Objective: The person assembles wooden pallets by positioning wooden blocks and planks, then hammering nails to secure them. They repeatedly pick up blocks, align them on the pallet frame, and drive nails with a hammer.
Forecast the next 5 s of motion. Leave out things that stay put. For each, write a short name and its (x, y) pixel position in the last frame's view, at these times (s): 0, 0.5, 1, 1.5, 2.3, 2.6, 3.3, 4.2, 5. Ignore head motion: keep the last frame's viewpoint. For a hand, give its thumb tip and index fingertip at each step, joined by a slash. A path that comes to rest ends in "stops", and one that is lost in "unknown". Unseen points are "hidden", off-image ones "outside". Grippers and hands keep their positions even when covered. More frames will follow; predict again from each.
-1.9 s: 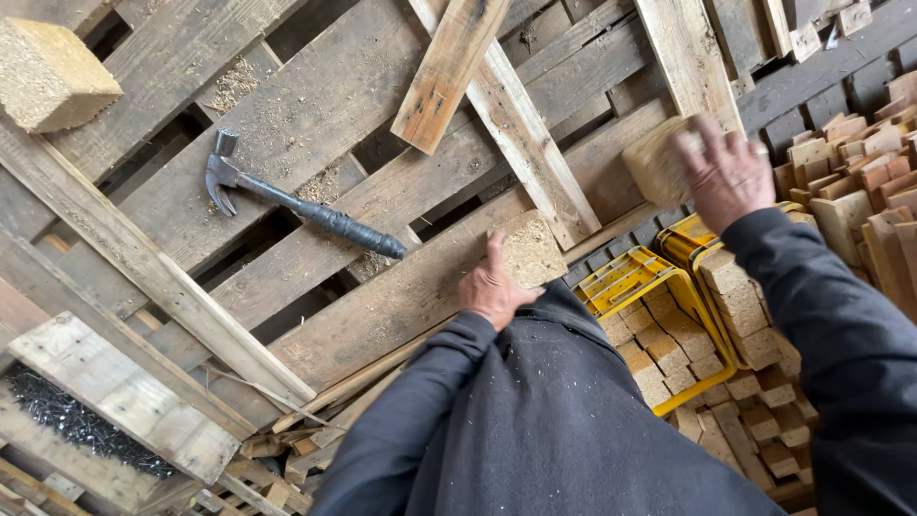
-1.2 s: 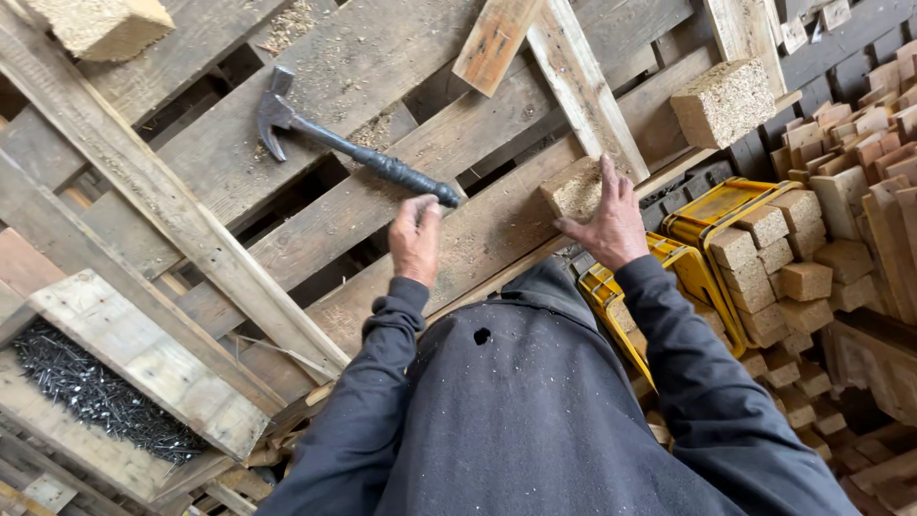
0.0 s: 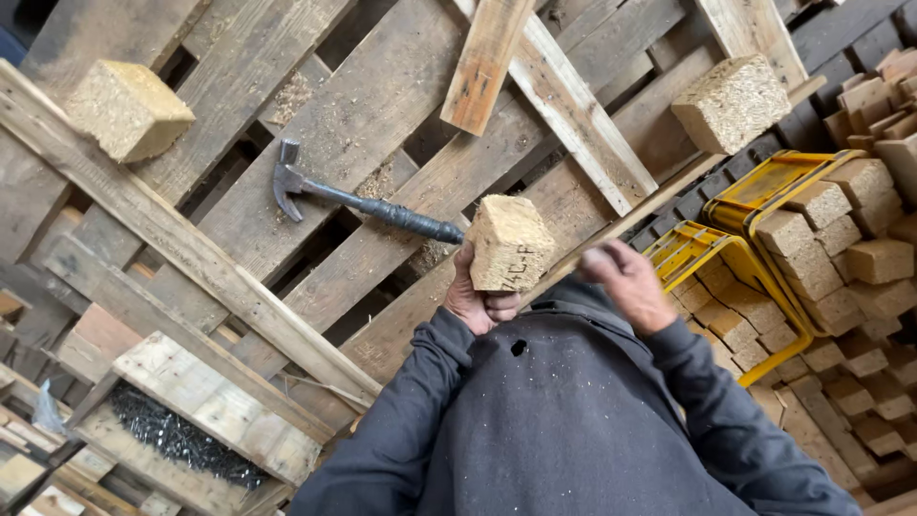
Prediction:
pressed-wood block with stamped letters: (509, 244) (537, 232) (566, 210) (580, 217) (555, 240) (572, 231) (559, 209) (583, 235) (591, 222)
left hand: (459, 244)/(518, 255) (494, 234)/(536, 270) (514, 235)/(507, 227) (557, 213)/(550, 191) (518, 241)/(518, 216) (547, 220)/(544, 195) (525, 198)/(532, 194) (547, 238)/(548, 220) (543, 224)/(535, 216)
right hand: (588, 253)/(580, 251) (557, 256)/(575, 200) (556, 249)/(610, 174) (621, 230)/(620, 192) (583, 270)/(582, 238) (589, 250)/(613, 216) (582, 289)/(596, 233) (618, 240)/(620, 222) (614, 198)/(618, 181)

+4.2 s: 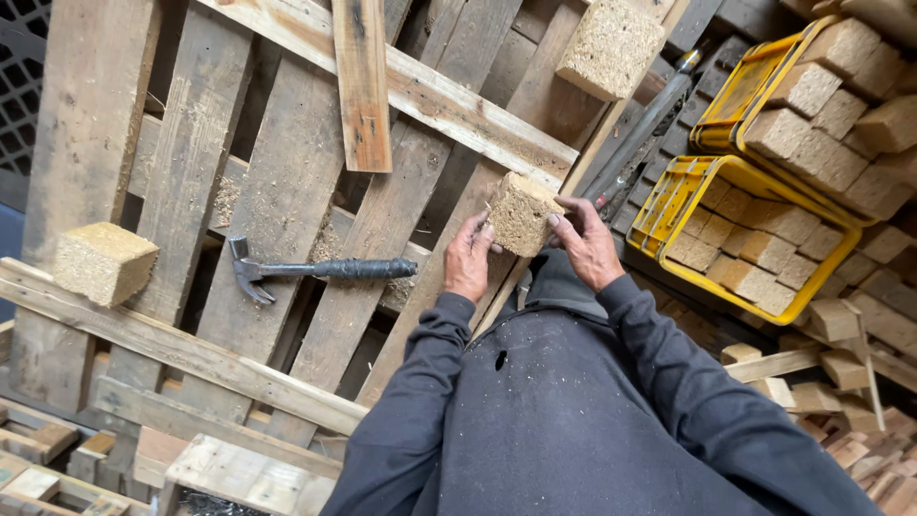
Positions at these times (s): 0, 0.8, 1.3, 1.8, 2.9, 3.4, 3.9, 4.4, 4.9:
pressed-wood block: (105, 262) (105, 262) (105, 262) (94, 236) (397, 321) (422, 337) (433, 349) stops
orange-stained wooden plank: (361, 75) (361, 75) (361, 75) (361, 75) (361, 75) (361, 75) (361, 75) outside (622, 146)
left hand: (493, 227)/(491, 210) (482, 217)/(476, 212) (266, 237)/(243, 252) (107, 202)/(118, 269) (385, 310)/(380, 286) (417, 336)/(405, 316) (389, 236)/(360, 229) (426, 120)/(382, 106) (554, 334)/(503, 305)
right hand: (544, 209)/(547, 190) (523, 172)/(523, 154) (246, 225)/(211, 203) (238, 229)/(200, 191) (461, 316)/(451, 287) (440, 319)/(426, 291) (477, 255)/(470, 235) (506, 242)/(499, 225) (680, 77)/(624, 75)

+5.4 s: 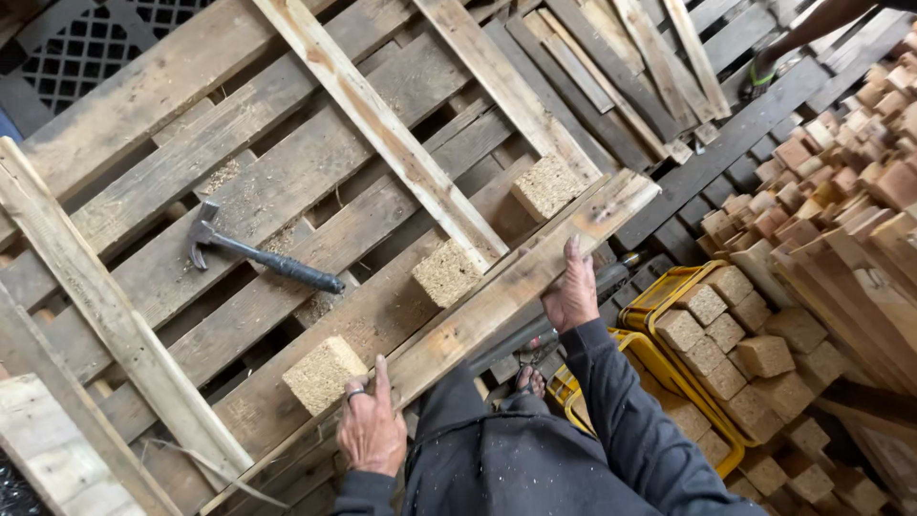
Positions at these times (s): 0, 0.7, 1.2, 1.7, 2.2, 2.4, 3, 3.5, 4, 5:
pressed-wood block: (549, 188) (549, 188) (549, 188) (549, 188) (534, 200) (537, 203) (527, 212) (527, 209) (527, 191) (527, 191)
orange-stained wooden plank: (513, 290) (452, 289) (510, 257) (481, 278) (481, 270) (482, 268) (474, 271) (463, 283) (446, 287) (458, 282)
left hand: (387, 409)/(374, 361) (394, 381)/(345, 332) (555, 247)/(534, 192) (549, 260)/(526, 205) (542, 255)/(519, 207) (543, 251)/(521, 204) (536, 259)/(512, 215) (537, 258)/(507, 219) (545, 230)/(504, 199) (270, 306)/(281, 289)
right hand: (576, 239)/(560, 231) (532, 234)/(544, 235) (581, 210)/(606, 195) (543, 270)/(579, 241) (529, 255)/(569, 209) (529, 263)/(563, 215) (522, 274)/(556, 224) (525, 260)/(558, 218) (545, 246)/(574, 190) (310, 270)/(318, 246)

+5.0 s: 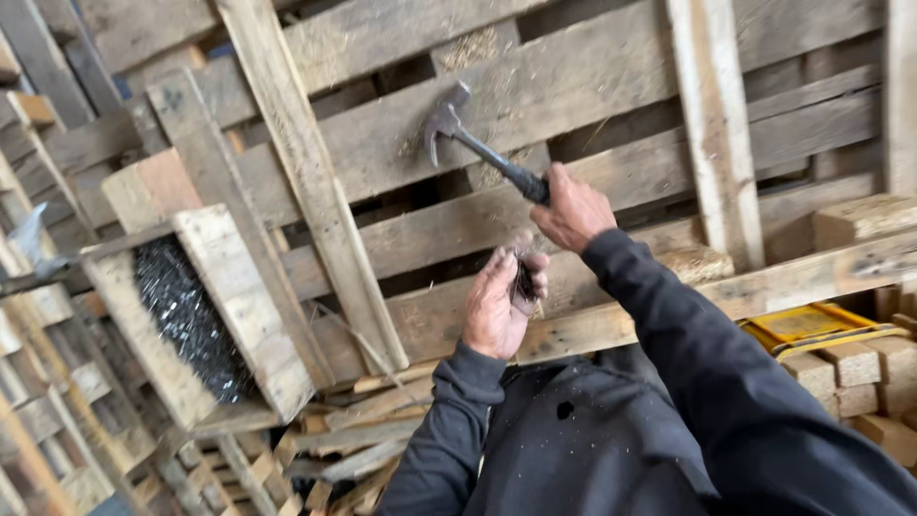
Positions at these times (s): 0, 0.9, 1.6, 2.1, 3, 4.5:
claw hammer with black grip: (497, 161) (820, 460) (790, 505) outside (787, 365) outside
handful of dark nails: (521, 280) (776, 426) (694, 411) (671, 403) (849, 231) (866, 262)
left hand: (506, 259)/(524, 243) (805, 406)/(803, 410) (721, 387)/(716, 400) (690, 383)/(701, 382) (863, 240)/(849, 240) (873, 263)/(881, 256)
right hand: (534, 210)/(552, 184) (745, 478)/(752, 477) (719, 504)/(714, 512) outside (731, 413)/(732, 417) (906, 437)/(873, 425)

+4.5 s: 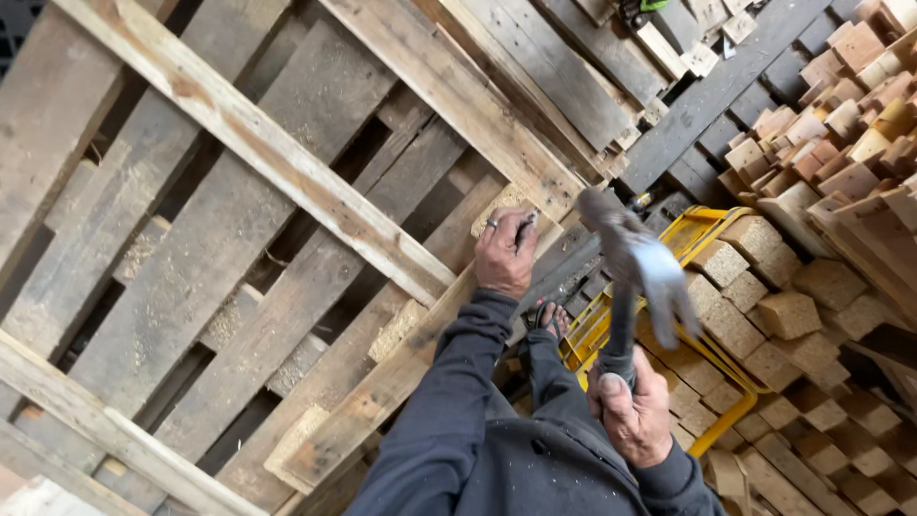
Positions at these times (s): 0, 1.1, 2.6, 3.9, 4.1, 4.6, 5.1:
claw hammer with black grip: (625, 308) (618, 258) (583, 308) outside (694, 289) (571, 302) (570, 312)
handful of dark nails: (523, 229) (482, 232) (471, 214) hidden hidden (442, 222) (494, 267)
left hand: (531, 226)/(529, 219) (492, 230)/(492, 230) (483, 208)/(474, 206) (479, 201)/(473, 197) (478, 203)/(472, 197) (443, 205)/(446, 208) (485, 255)/(483, 254)
right hand: (608, 377)/(600, 371) (626, 299)/(612, 324) (574, 354)/(569, 362) (814, 395)/(753, 352) (628, 337)/(625, 335) (565, 351)/(563, 360) (560, 360)/(553, 364)

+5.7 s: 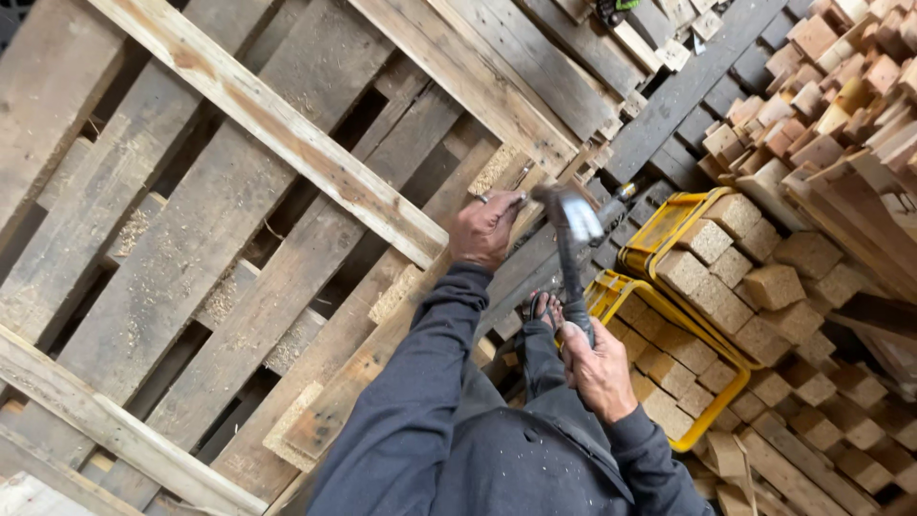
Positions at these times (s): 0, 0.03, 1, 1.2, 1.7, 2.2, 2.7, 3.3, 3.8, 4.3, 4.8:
orange-stained wooden plank: (408, 322) (408, 322) (408, 322) (408, 322) (408, 322) (408, 322) (408, 322) (423, 307) stops
claw hammer with black grip: (572, 275) (579, 275) (728, 234) (873, 368) (853, 378) (587, 266) (336, 192) (350, 219) stops
left hand: (523, 206)/(522, 196) (523, 206)/(522, 196) (460, 155)/(458, 154) (465, 174)/(461, 172) (462, 171)/(460, 161) (456, 160)/(457, 162) (337, 288)/(351, 284) (430, 348)/(389, 313) (425, 346)/(384, 316) (430, 346)/(389, 334) (411, 343)/(377, 320)
right hand: (569, 329)/(566, 340) (575, 334)/(570, 341) (683, 311)/(662, 318) (725, 326)/(695, 325) (706, 322)/(683, 317) (575, 312)/(578, 322) (396, 235)/(407, 205) (443, 357)/(475, 307) (414, 327)/(453, 276) (399, 337)/(456, 298) (445, 345)/(474, 300)

